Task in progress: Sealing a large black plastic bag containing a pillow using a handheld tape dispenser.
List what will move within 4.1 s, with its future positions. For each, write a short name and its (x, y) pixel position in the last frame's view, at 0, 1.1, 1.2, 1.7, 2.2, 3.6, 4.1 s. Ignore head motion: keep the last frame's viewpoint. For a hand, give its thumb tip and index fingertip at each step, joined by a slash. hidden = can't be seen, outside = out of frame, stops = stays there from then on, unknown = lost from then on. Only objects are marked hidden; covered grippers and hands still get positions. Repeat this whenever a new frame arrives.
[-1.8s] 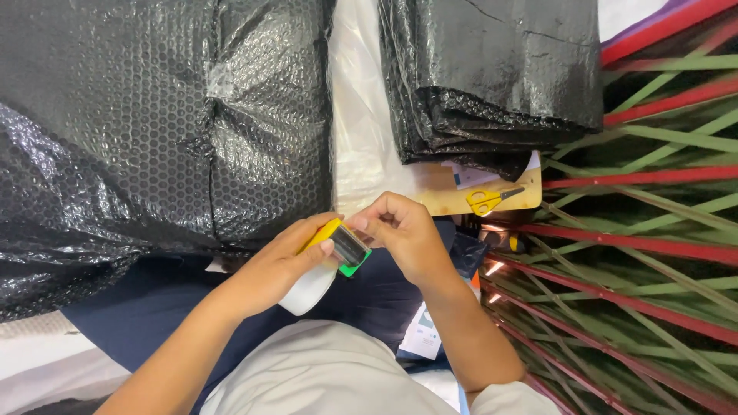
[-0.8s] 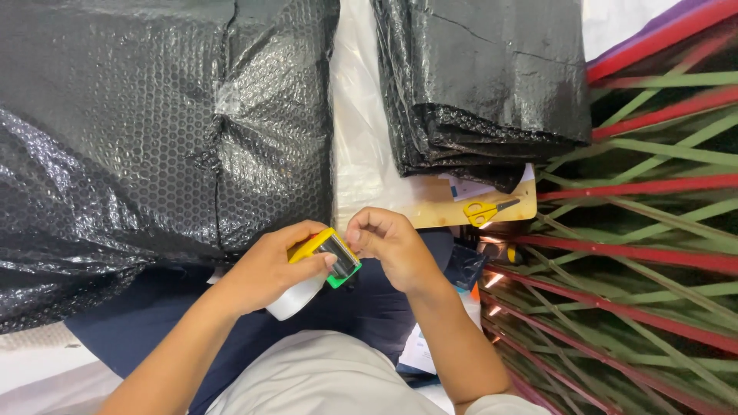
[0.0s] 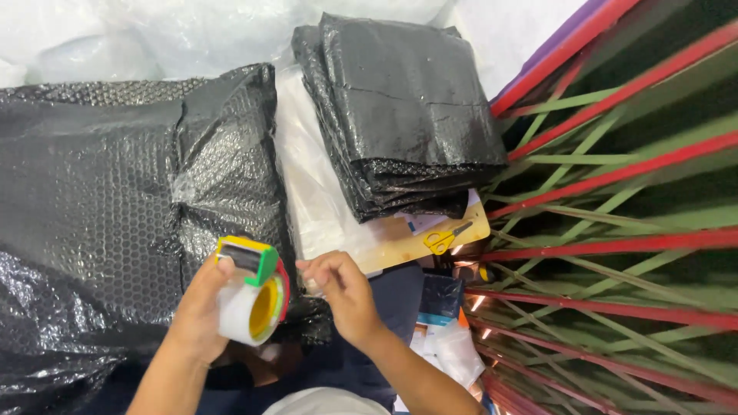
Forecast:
yellow, red and green tape dispenser with tape roll: (253, 293) (423, 125) stops
small strip of clear tape: (309, 280) hidden hidden (293, 300) (269, 312) hidden hidden
left hand: (229, 261)/(252, 261) (221, 317)/(223, 298) (230, 316)/(231, 292) (287, 312)/(286, 295) (254, 299)/(264, 303) (263, 302)/(267, 287) (303, 328)/(292, 299)
right hand: (322, 271)/(317, 278) (453, 128)/(462, 121) (403, 181)/(412, 167) (286, 311)/(303, 276) (289, 371)/(284, 273) (356, 305)/(368, 287) (318, 300)/(331, 284)

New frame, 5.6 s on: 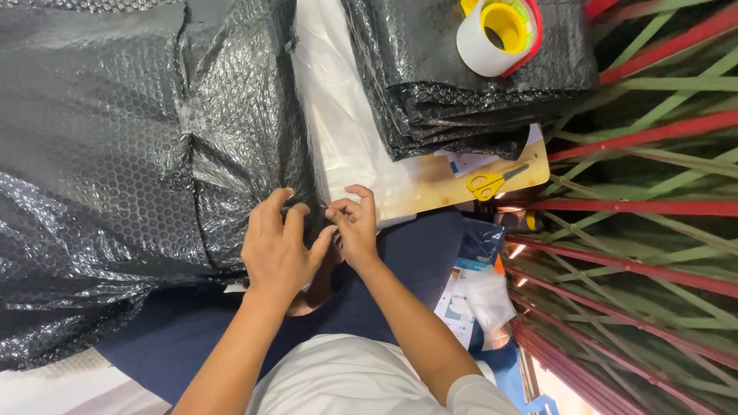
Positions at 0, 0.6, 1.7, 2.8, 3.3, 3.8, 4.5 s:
left hand: (330, 221)/(302, 211) (318, 210)/(296, 206) (309, 202)/(292, 206) (308, 203)/(293, 205) (306, 205)/(294, 205) (313, 196)/(289, 178) (311, 213)/(297, 184)
right hand: (327, 211)/(349, 190) (327, 207)/(348, 185) (325, 203)/(327, 199) (320, 203)/(323, 200) (315, 202)/(321, 199) (321, 201)/(321, 199) (326, 209)/(333, 205)

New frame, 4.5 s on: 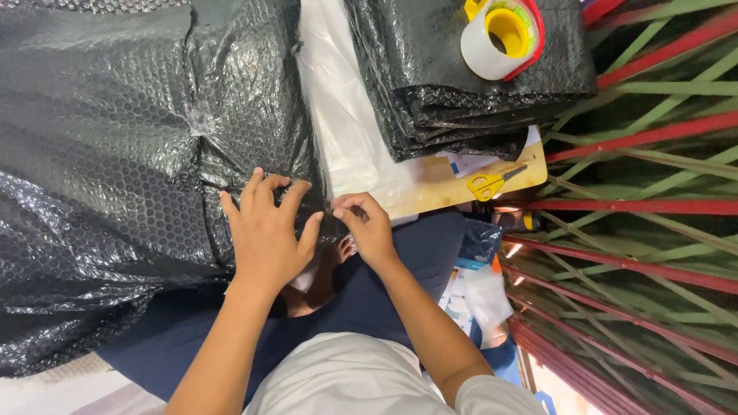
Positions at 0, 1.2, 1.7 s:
left hand: (319, 214)/(305, 186) (318, 201)/(307, 194) (314, 194)/(305, 194)
right hand: (331, 210)/(338, 207) (318, 199)/(326, 196) (318, 197)/(325, 194)

